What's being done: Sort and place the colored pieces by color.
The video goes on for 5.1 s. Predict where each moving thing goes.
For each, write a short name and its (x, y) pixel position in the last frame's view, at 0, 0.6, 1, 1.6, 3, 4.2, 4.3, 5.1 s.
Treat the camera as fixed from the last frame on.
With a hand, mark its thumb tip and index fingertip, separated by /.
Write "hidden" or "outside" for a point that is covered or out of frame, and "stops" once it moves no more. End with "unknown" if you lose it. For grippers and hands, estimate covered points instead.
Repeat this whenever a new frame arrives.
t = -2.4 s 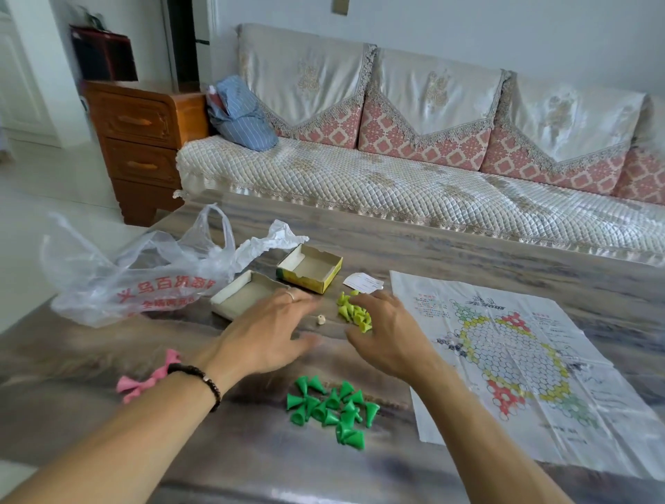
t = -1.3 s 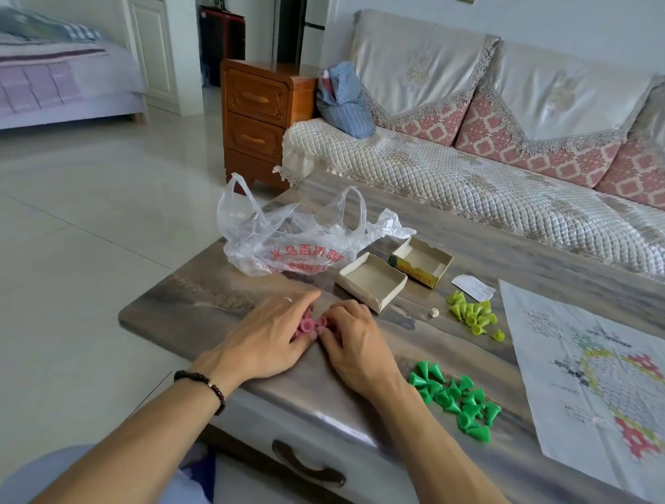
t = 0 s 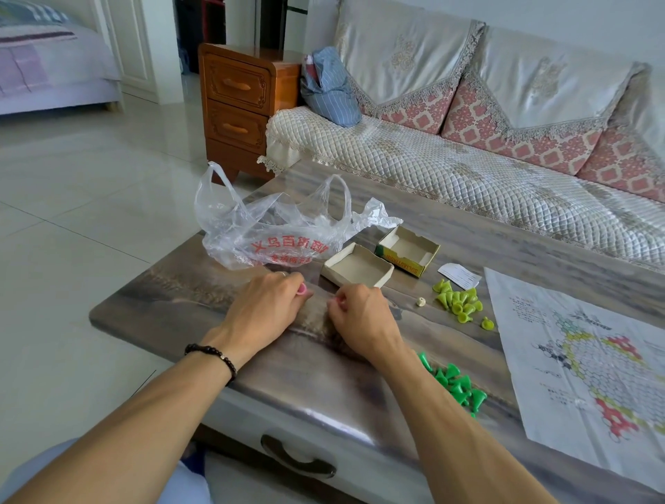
bunch of pink cone pieces: (317, 296) (481, 307) (635, 395) (629, 433) (612, 427) stops
bunch of green cone pieces: (455, 385) (455, 385) (455, 385) (455, 385) (455, 385) (455, 385) (447, 389) (449, 359)
left hand: (307, 290)/(293, 297) (464, 298)/(445, 308) (619, 381)/(589, 387) (611, 404)/(609, 403) (586, 441)/(598, 384) (434, 387)/(452, 336) (418, 392)/(439, 341) (440, 359)/(438, 341)
right hand: (334, 296)/(341, 306) (500, 310)/(506, 330) (636, 396)/(635, 422) (634, 396)/(646, 434) outside/(645, 399) (468, 408)/(474, 358) (449, 416)/(457, 356) (453, 360)/(458, 362)

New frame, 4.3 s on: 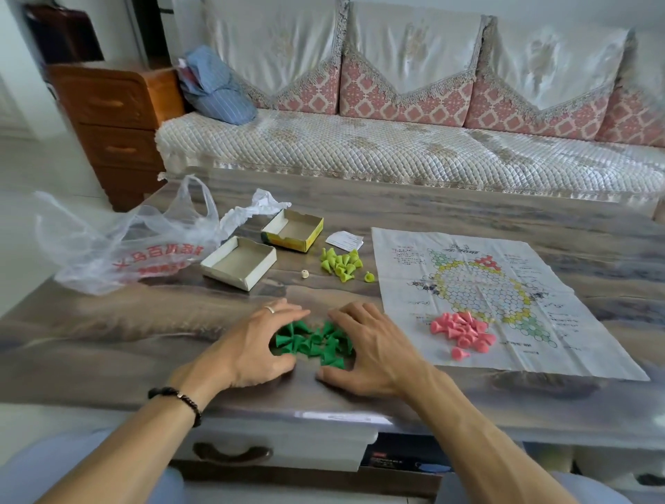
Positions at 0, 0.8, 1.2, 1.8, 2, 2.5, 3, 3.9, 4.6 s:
bunch of green cone pieces: (314, 343) (320, 317) (320, 314) (321, 310) (324, 305) (326, 304) (322, 310) (322, 310) (351, 286)
left hand: (296, 354)/(312, 304) (318, 319)/(317, 304) (312, 312)/(309, 311) (314, 310)/(296, 320) (310, 309)/(294, 318) (314, 306)/(299, 314) (313, 304)/(299, 312) (314, 303)/(300, 311) (336, 290)/(321, 304)
right hand: (317, 365)/(327, 312) (328, 317)/(335, 317) (323, 315)/(330, 313) (338, 319)/(348, 318) (343, 295)/(350, 297) (348, 299)/(353, 294) (330, 323)/(349, 327) (351, 329)/(360, 329) (386, 258)/(395, 282)

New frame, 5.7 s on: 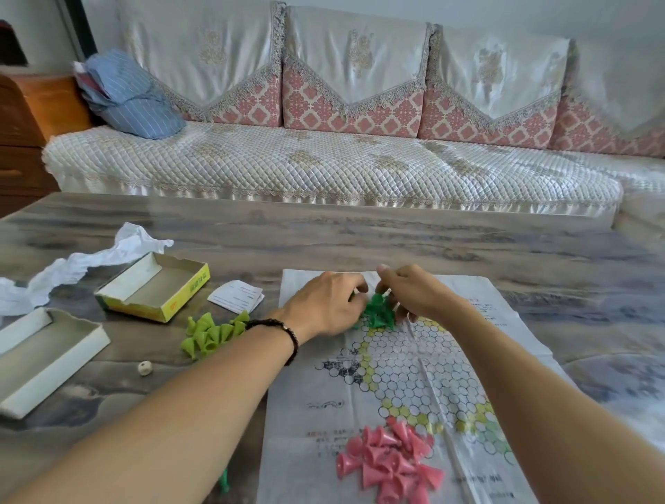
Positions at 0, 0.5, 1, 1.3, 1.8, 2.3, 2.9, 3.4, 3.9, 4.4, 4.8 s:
bunch of green cone pieces: (378, 311) (358, 314) (358, 294) stops
bunch of yellow-green cone pieces: (213, 335) (213, 335) (213, 335) (213, 335) (213, 335) (213, 335) (213, 335) (213, 335) (211, 342) (219, 338) (204, 347)
green cone piece: (223, 481) (223, 481) (223, 481) (223, 481) (219, 461) (311, 350) hidden hidden hidden hidden hidden
green cone piece: outside outside outside outside outside (394, 326) hidden hidden hidden hidden hidden
left hand: (363, 290)/(364, 288) (346, 343)/(338, 290) (339, 313)/(339, 280) (261, 377)/(275, 364) (225, 487)/(231, 475) (318, 354)/(318, 344) (363, 308)/(353, 277) (295, 333)/(285, 296) (199, 373)/(185, 301) (205, 345)/(220, 312) (175, 299)/(201, 286)
right hand: (378, 264)/(379, 296) (375, 338)/(376, 289) (372, 296)/(375, 271) (330, 371)/(330, 348) outside/(230, 502) (394, 337)/(391, 320) (372, 299)/(375, 277) (340, 318)/(351, 279) (202, 371)/(223, 296) (214, 354)/(222, 300) (195, 366)/(201, 334)

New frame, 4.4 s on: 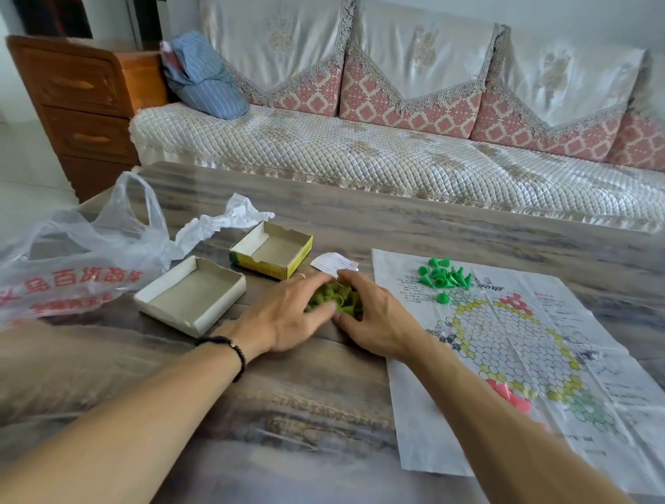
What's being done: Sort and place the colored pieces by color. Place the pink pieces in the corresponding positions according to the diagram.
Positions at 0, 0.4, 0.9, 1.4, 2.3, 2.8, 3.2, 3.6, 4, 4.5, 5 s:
bunch of yellow-green cone pieces: (336, 298) (324, 304) (328, 309) (339, 300) (479, 296) (622, 333) (588, 348) (594, 349) stops
yellow-green cone piece: hidden hidden hidden hidden (293, 306) (293, 306) (293, 306) (293, 306) (293, 306) (293, 306) (286, 290)
yellow-green cone piece: hidden hidden hidden hidden (375, 341) (375, 341) (375, 341) (375, 341) (375, 341) (375, 341) (358, 342)
left hand: (337, 301)/(337, 277) (311, 260)/(322, 253) (330, 315)/(334, 281) (345, 292)/(329, 284) (453, 276)/(433, 282) (588, 325)/(567, 321) (581, 328)/(556, 331) (574, 372)/(559, 334) (585, 363)/(576, 314) (407, 346)/(401, 303) (297, 305)/(287, 282)
right hand: (335, 310)/(338, 267) (321, 318)/(323, 292) (341, 295)/(349, 296) (353, 287)/(366, 311) (493, 279)/(497, 283) (637, 311)/(648, 322) (598, 305)/(580, 327) (636, 357)/(620, 343) (618, 368)/(615, 320) (478, 340)/(473, 304) (372, 339)/(353, 333)

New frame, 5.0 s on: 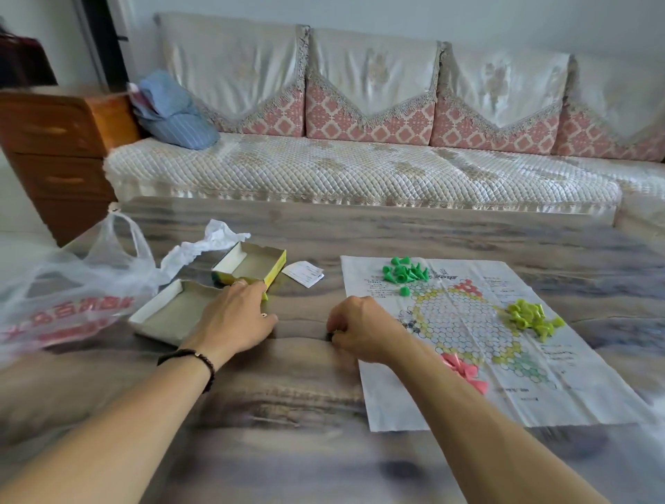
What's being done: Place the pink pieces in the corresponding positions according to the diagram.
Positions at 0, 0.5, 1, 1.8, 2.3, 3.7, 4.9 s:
yellow-green cone piece: (330, 336) (442, 322) (549, 310) hidden hidden hidden hidden
left hand: (275, 311)/(265, 293) (312, 293)/(314, 290) (516, 321)/(517, 311) (431, 327)/(426, 308) (398, 343)/(385, 340) (400, 340)/(385, 312) (399, 341)/(383, 312)
right hand: (342, 331)/(326, 329) (357, 313)/(348, 314) (549, 314)/(546, 301) (570, 325)/(548, 317) (461, 351)/(453, 346) (433, 335)/(432, 336) (451, 339)/(448, 332)

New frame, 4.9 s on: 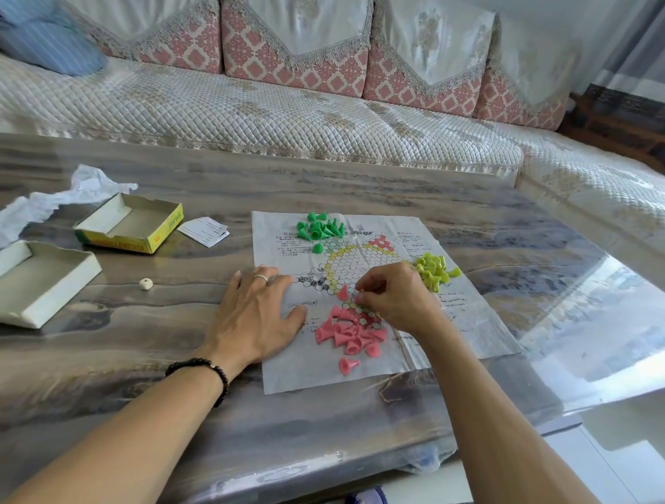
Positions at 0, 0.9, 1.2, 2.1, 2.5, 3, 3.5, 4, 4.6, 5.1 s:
pink cone piece: hidden (385, 314) (377, 297) (369, 301) stops
pink cone piece: hidden hidden (373, 349) (366, 350) (394, 316) (386, 306) (381, 305) stops
pink cone piece: hidden hidden hidden hidden hidden hidden hidden (342, 314) (386, 295) (392, 310)
right hand: (359, 295)/(357, 288) (389, 318)/(377, 311) (377, 297)/(375, 290) (357, 353)/(375, 344) (399, 322)/(390, 319) (385, 303)/(387, 302) (379, 302)/(382, 300) (338, 305)/(339, 295) (389, 292)/(383, 300) (393, 307)/(391, 307)

